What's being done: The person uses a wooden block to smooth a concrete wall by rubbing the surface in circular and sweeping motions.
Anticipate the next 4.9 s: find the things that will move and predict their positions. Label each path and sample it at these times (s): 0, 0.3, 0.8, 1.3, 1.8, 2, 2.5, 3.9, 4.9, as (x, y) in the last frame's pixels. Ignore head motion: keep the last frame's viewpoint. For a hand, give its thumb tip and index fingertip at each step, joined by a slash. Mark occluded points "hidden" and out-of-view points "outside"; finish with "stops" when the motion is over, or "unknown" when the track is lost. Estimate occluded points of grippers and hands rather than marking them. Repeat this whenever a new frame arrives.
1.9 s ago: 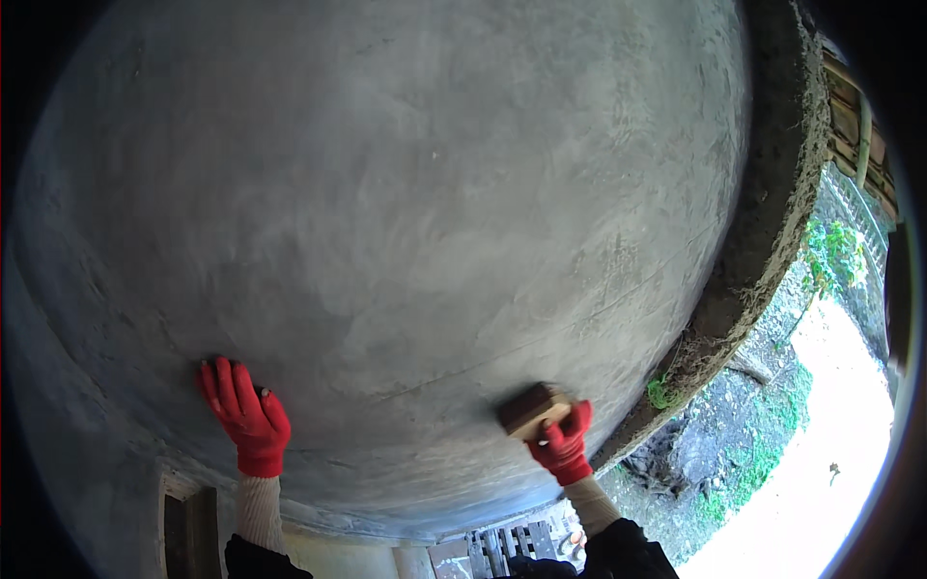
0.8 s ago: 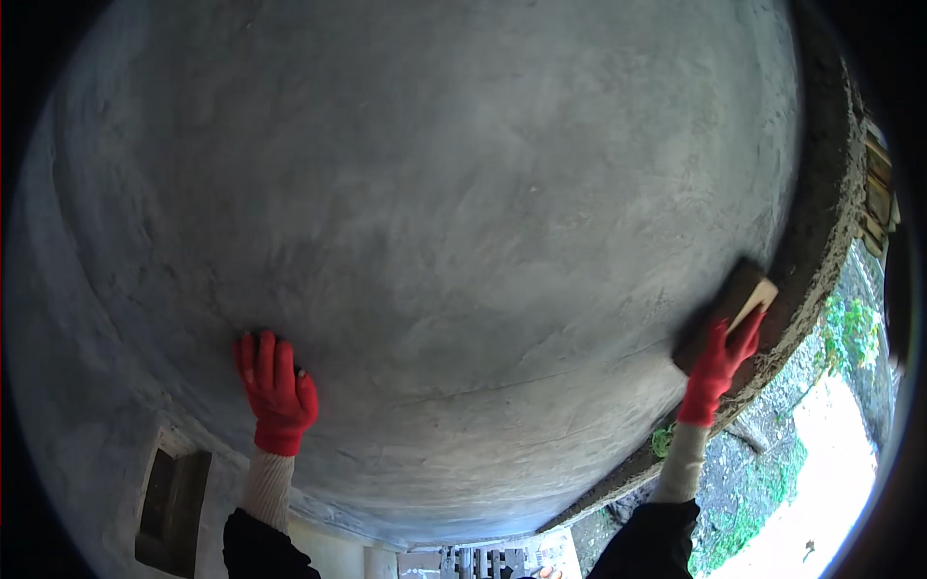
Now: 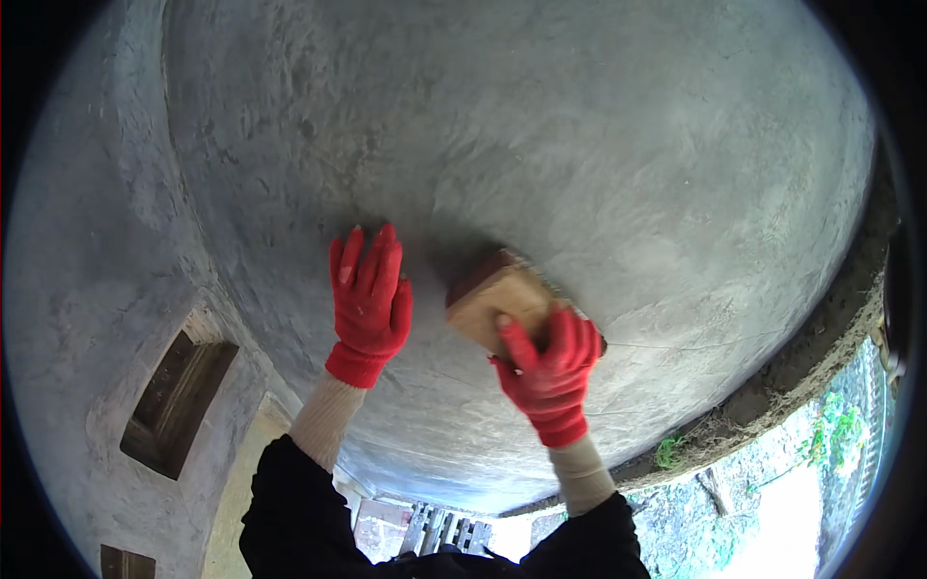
wooden sanding block: (514, 308) (733, 262) (690, 361) (689, 369) (517, 337) (510, 333) (553, 252) (519, 385) (408, 354)
left hand: (398, 280)/(392, 239) (373, 302)/(357, 256) (352, 323)/(332, 277) (390, 379)/(382, 342) (529, 381)/(496, 344) (538, 355)/(483, 325) (575, 279)/(556, 210) (529, 390)/(536, 376) (436, 363)/(400, 347)
right hand: (516, 341)/(528, 303) (681, 271)/(750, 255) (668, 358)/(709, 365) (667, 362)/(708, 369) (540, 379)/(546, 344) (561, 380)/(565, 344) (704, 315)/(708, 279) (678, 110)/(668, 75) (597, 65)/(578, 36)

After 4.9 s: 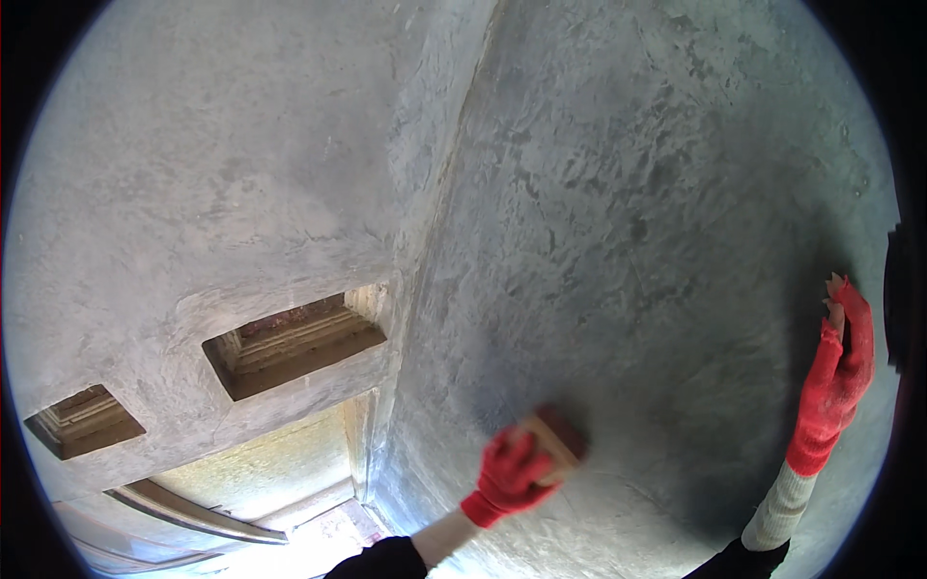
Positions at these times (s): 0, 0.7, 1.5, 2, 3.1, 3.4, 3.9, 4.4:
wooden sanding block: (542, 450) (508, 377) (533, 309) (522, 238) (482, 192) (539, 169) (487, 195) (554, 310)
left hand: (556, 470)/(543, 442) (541, 402)/(512, 361) (590, 341)/(566, 283) (573, 265)/(533, 192) (547, 214)/(507, 141) (582, 199)/(548, 112) (546, 223)/(507, 150) (543, 319)/(526, 251)
right hand: (840, 312)/(839, 276) (773, 348)/(773, 322) (778, 349)/(777, 322) (792, 348)/(789, 316) (790, 353)/(787, 321) stops

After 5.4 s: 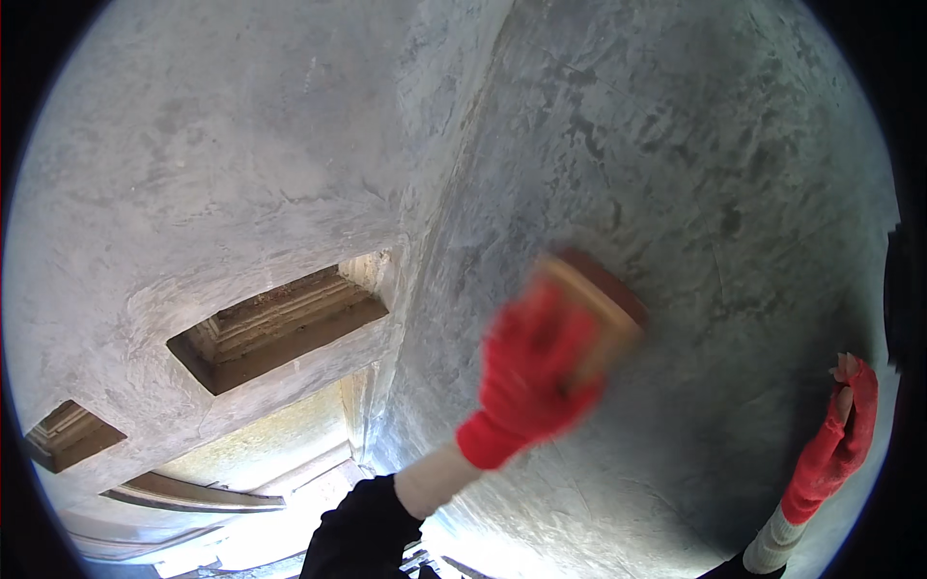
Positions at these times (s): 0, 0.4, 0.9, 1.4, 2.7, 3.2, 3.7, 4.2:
wooden sanding block: (577, 321) (563, 318) (495, 300) (487, 298) (494, 379) (487, 360) (491, 304) (517, 275)
left hand: (594, 382)/(608, 325) (574, 365)/(573, 303) (543, 341)/(509, 277) (535, 339)/(496, 282) (518, 416)/(505, 381) (537, 394)/(512, 357) (554, 340)/(513, 278) (560, 306)/(522, 236)
right hand: (849, 389)/(849, 355) (851, 390)/(851, 354) (847, 391)/(849, 355) (847, 392)/(849, 355) (841, 392)/(842, 357) (835, 394)/(837, 358) (828, 392)/(831, 354) (822, 391)/(829, 361)

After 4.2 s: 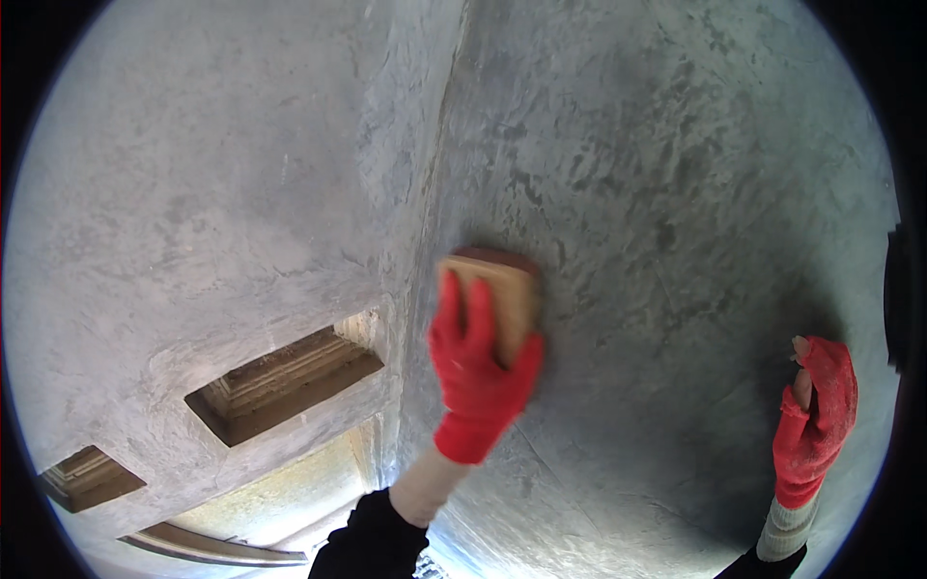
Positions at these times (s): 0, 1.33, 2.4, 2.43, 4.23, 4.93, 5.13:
wooden sanding block: (491, 318) (536, 184) (723, 378) (729, 385) (842, 498) hidden (828, 506)
left hand: (536, 341)/(489, 283) (575, 190)/(518, 94) (651, 386)/(669, 314) (623, 351)/(632, 283) (471, 204)/(487, 144) (674, 447)/(706, 429) (701, 448)/(730, 421)
right hand: (803, 372)/(804, 341) (774, 372)/(793, 347) (682, 446)/(759, 416) (681, 461)/(768, 424) unknown

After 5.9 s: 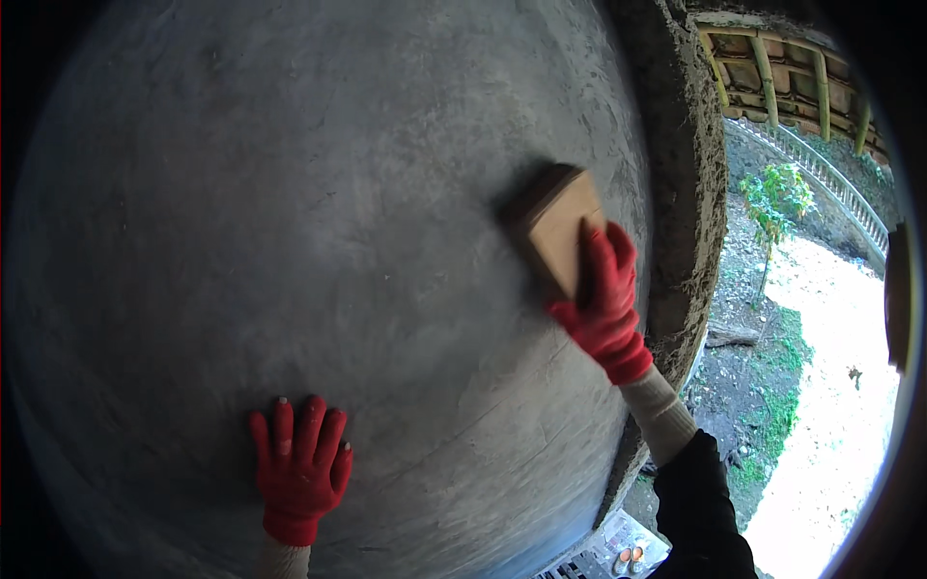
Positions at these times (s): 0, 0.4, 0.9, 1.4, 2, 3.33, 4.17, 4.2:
wooden sanding block: (562, 234) (480, 352) (492, 343) (622, 333) (627, 313) (617, 368) (615, 274) (617, 251)
left hand: (340, 443)/(328, 413) (339, 444)/(325, 413) (339, 445)/(324, 417) (336, 446)/(318, 416) (328, 448)/(307, 416) (321, 449)/(300, 420) (314, 452)/(299, 429) (313, 453)/(298, 431)
right hand: (557, 294)/(593, 225) (507, 382)/(498, 323) (515, 369)/(526, 307) (599, 353)/(642, 314) (604, 344)/(647, 299) (597, 393)/(637, 352) (593, 333)/(637, 277) (594, 303)/(641, 242)

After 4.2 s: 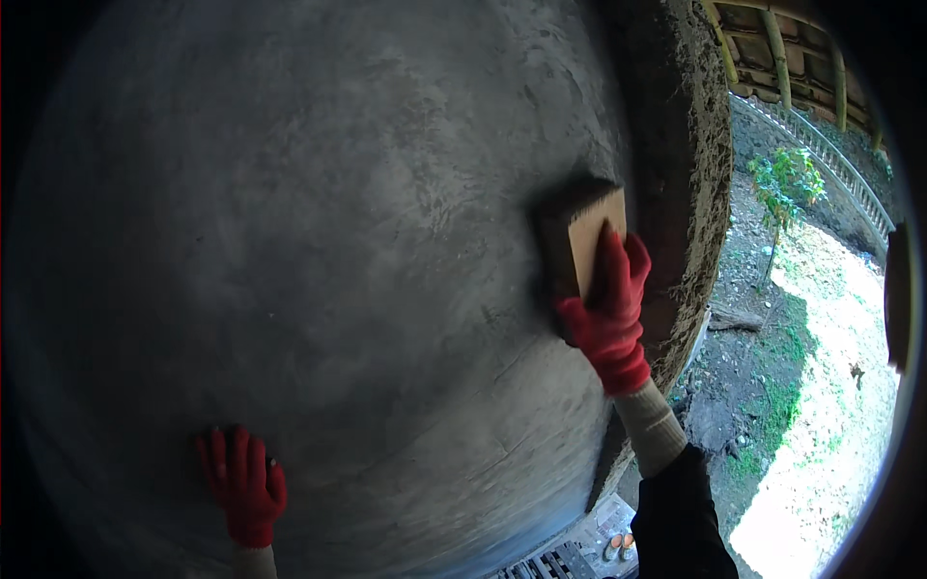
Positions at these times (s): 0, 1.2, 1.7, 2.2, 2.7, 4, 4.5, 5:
wooden sanding block: (587, 249) (573, 264) (542, 380) (518, 423) (468, 377) (415, 479) (392, 456) (247, 391)
left hand: (266, 459)/(251, 438) (271, 456)/(258, 436) (278, 450)/(271, 428) (282, 450)/(274, 424) (282, 451)/(274, 425) (390, 536)/(358, 516) (441, 479)/(388, 470) (315, 396)/(240, 388)
right hand: (559, 308)/(615, 241) (536, 313)/(592, 244) (510, 413)/(557, 367) (496, 442)/(526, 410) (449, 414)/(485, 371) (409, 491)/(404, 476) (383, 482)/(371, 455) (438, 468)/(418, 442)

